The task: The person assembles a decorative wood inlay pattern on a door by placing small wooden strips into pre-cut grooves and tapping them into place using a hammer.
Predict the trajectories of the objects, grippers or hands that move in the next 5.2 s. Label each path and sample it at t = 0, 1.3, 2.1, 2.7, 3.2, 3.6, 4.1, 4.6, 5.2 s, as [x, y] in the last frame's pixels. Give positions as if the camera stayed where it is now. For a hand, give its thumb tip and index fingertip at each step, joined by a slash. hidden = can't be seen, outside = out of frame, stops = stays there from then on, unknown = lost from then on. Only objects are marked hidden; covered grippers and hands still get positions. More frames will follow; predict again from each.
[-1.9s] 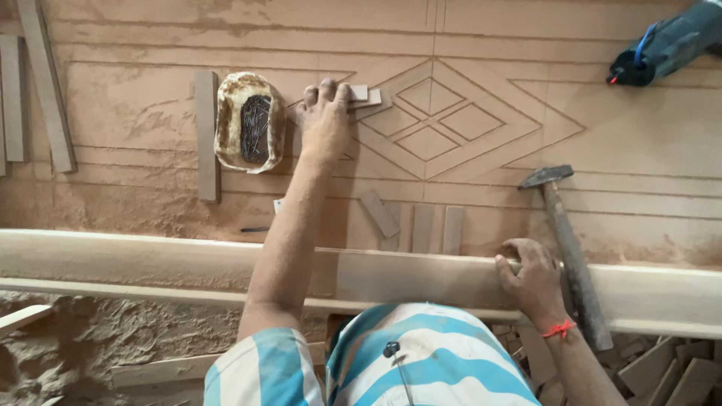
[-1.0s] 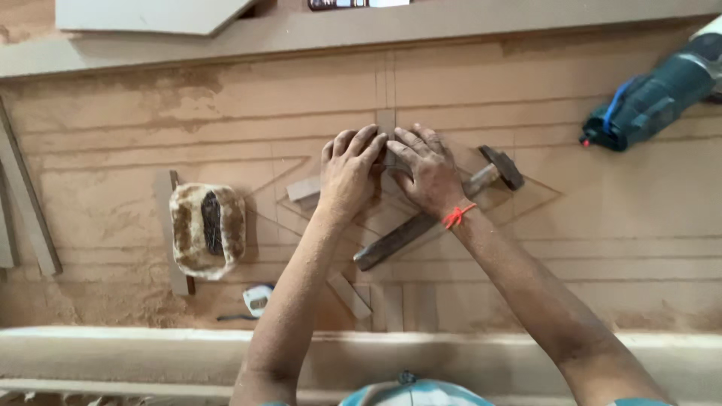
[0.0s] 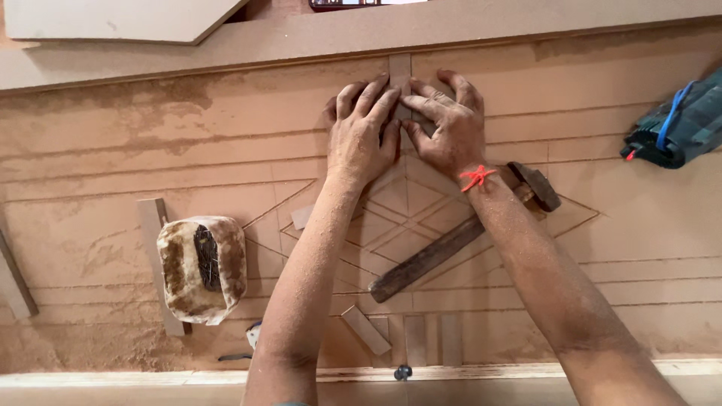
left hand: [392, 125]/[393, 91] [386, 115]/[397, 85] [388, 119]/[396, 84] [379, 104]/[385, 79] [381, 109]/[391, 82] [383, 111]/[393, 82] [379, 95]/[386, 74] [392, 110]/[391, 79] [388, 105]/[391, 72]
right hand: [407, 125]/[407, 100] [422, 118]/[414, 91] [423, 118]/[418, 85] [420, 115]/[426, 75] [416, 117]/[417, 83] [420, 112]/[420, 74] [446, 95]/[438, 71] [413, 114]/[416, 81] [418, 116]/[420, 71]

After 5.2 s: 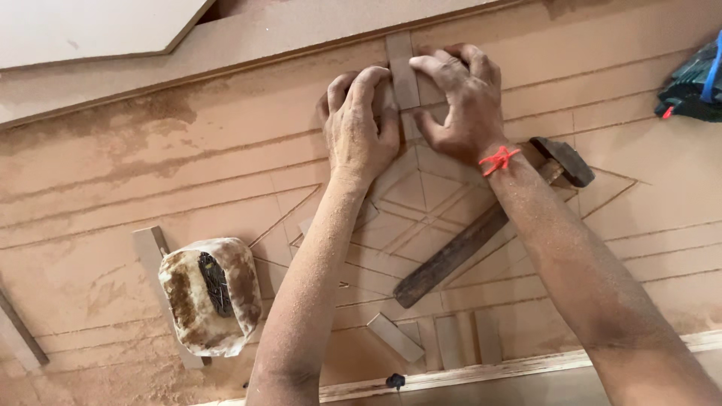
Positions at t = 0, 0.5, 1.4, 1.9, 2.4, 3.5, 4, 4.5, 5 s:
hammer with wooden handle: [491, 223] [491, 223] [491, 223] [491, 223] [496, 219] [508, 86] [485, 96] [525, 135] [502, 72]
left hand: [386, 108]/[384, 72] [377, 104]/[379, 73] [223, 293]/[213, 271] [227, 314]/[224, 321] [244, 341]/[243, 335] [404, 37]/[398, 34] [404, 40]/[401, 37] [413, 85]/[402, 67] [413, 89]/[407, 81]
right hand: [420, 115]/[416, 66] [444, 89]/[437, 56] [460, 98]/[451, 80] [472, 90]/[461, 83] [479, 164]/[479, 168] [514, 154]/[521, 131] [503, 148]/[510, 119] [524, 175]/[538, 150] [511, 138]/[521, 95]

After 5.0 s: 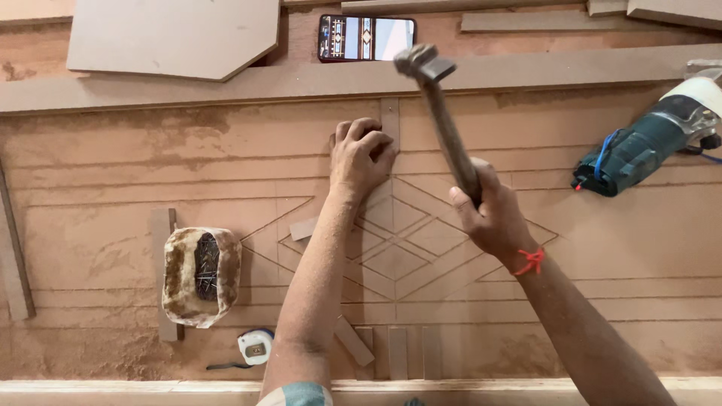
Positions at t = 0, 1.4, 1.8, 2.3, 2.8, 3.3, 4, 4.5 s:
hammer with wooden handle: [450, 141] [504, 236] [502, 233] [505, 230] [505, 241] [508, 239] [511, 237] [516, 239]
plastic tub of nails: [201, 276] [201, 276] [201, 276] [201, 276] [189, 291] [197, 264] [197, 276] [203, 280]
left hand: [392, 149]/[388, 143] [257, 245]/[254, 232] [198, 278]/[198, 278] [207, 276]/[209, 267] [190, 286]/[190, 279] [194, 254]/[201, 256] [199, 273]/[200, 276] [215, 295]/[214, 287]
right hand: [455, 187]/[464, 160] [502, 265]/[515, 253] [498, 262]/[510, 254] [502, 262]/[510, 253] [497, 270]/[503, 270] [499, 263]/[505, 267] [503, 260]/[509, 253] [503, 263]/[508, 262]

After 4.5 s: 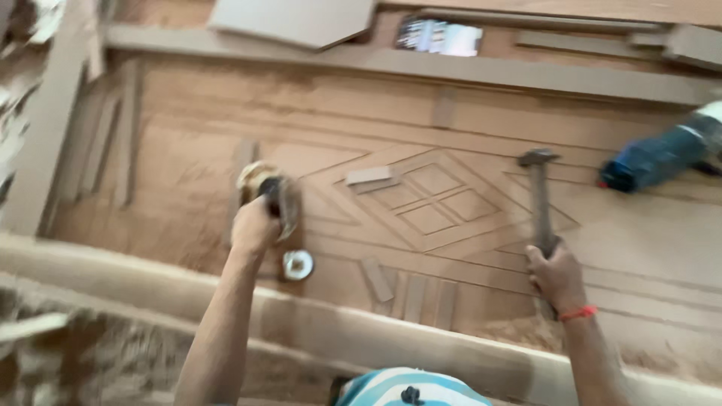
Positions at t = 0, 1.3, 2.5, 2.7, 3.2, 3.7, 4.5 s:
hammer with wooden handle: [541, 222] [535, 218] [488, 142] [467, 152] [466, 146] [503, 144] [527, 145]
plastic tub of nails: [269, 198] [267, 203] [267, 203] [267, 203] [267, 203] [267, 203] [278, 178]
left hand: [273, 216]/[273, 211] [285, 182]/[280, 179] [440, 118]/[438, 115] [439, 116]/[439, 112] [421, 105]/[432, 97] [420, 103]/[428, 97] [280, 175]/[280, 169]
right hand: [527, 246]/[533, 250] [526, 243]/[537, 243] [480, 181]/[488, 184] [473, 179]/[482, 180] [469, 179]/[480, 176] [488, 174]/[495, 181] [452, 166]/[461, 165]

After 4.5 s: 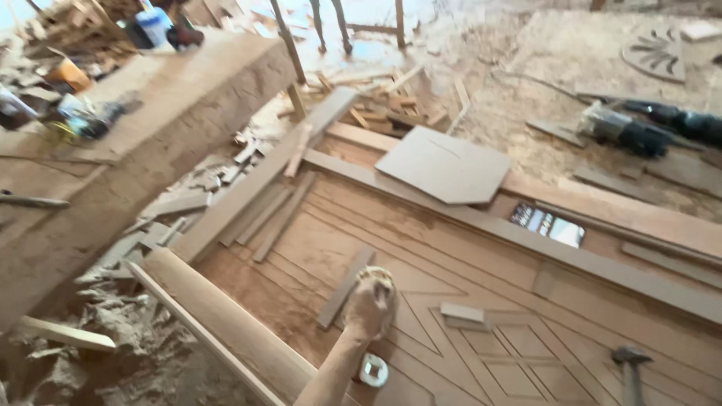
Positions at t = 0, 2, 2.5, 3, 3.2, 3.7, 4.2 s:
hammer with wooden handle: [631, 383] [607, 394] [600, 402] outside outside [575, 392] [574, 335]
plastic tub of nails: [376, 298] hidden hidden hidden [356, 288] [346, 313] [346, 313]
right hand: [542, 366]/[550, 369] outside outside outside outside outside [563, 360]/[565, 369]

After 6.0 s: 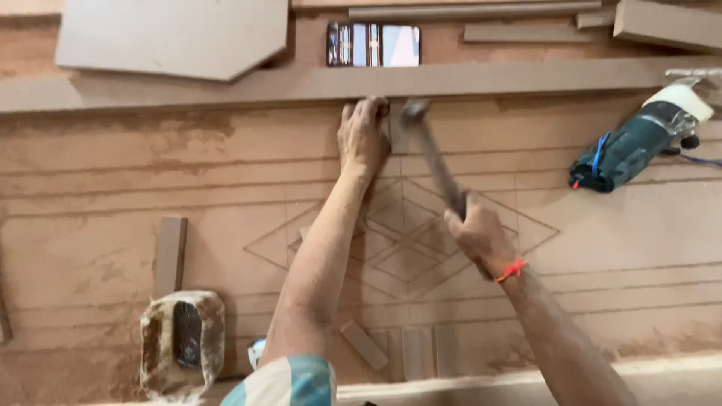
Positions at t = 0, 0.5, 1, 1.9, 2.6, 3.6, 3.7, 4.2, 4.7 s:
hammer with wooden handle: [442, 178] [492, 229] [524, 247] [523, 239] stops
short wooden strip: [342, 261] [342, 261] [369, 190] [385, 120] stops
short wooden strip: [351, 269] [351, 269] [351, 269] [351, 269] [370, 248] [380, 136] [380, 128] [377, 127] [373, 151]
left hand: [381, 114]/[386, 104] [368, 137]/[377, 126] [368, 183]/[351, 172] [384, 150]/[385, 132] [345, 244]/[345, 225] [368, 162]/[370, 149] [372, 153]/[373, 143] [370, 146]/[371, 136] [130, 300]/[123, 288]
right hand: [454, 205]/[461, 204] [488, 251]/[497, 250] [514, 275]/[518, 280] [515, 269]/[516, 277] [517, 271]/[517, 280] [514, 265]/[515, 273] [514, 264]/[515, 273] [516, 265]/[518, 274] [509, 273]/[510, 280]

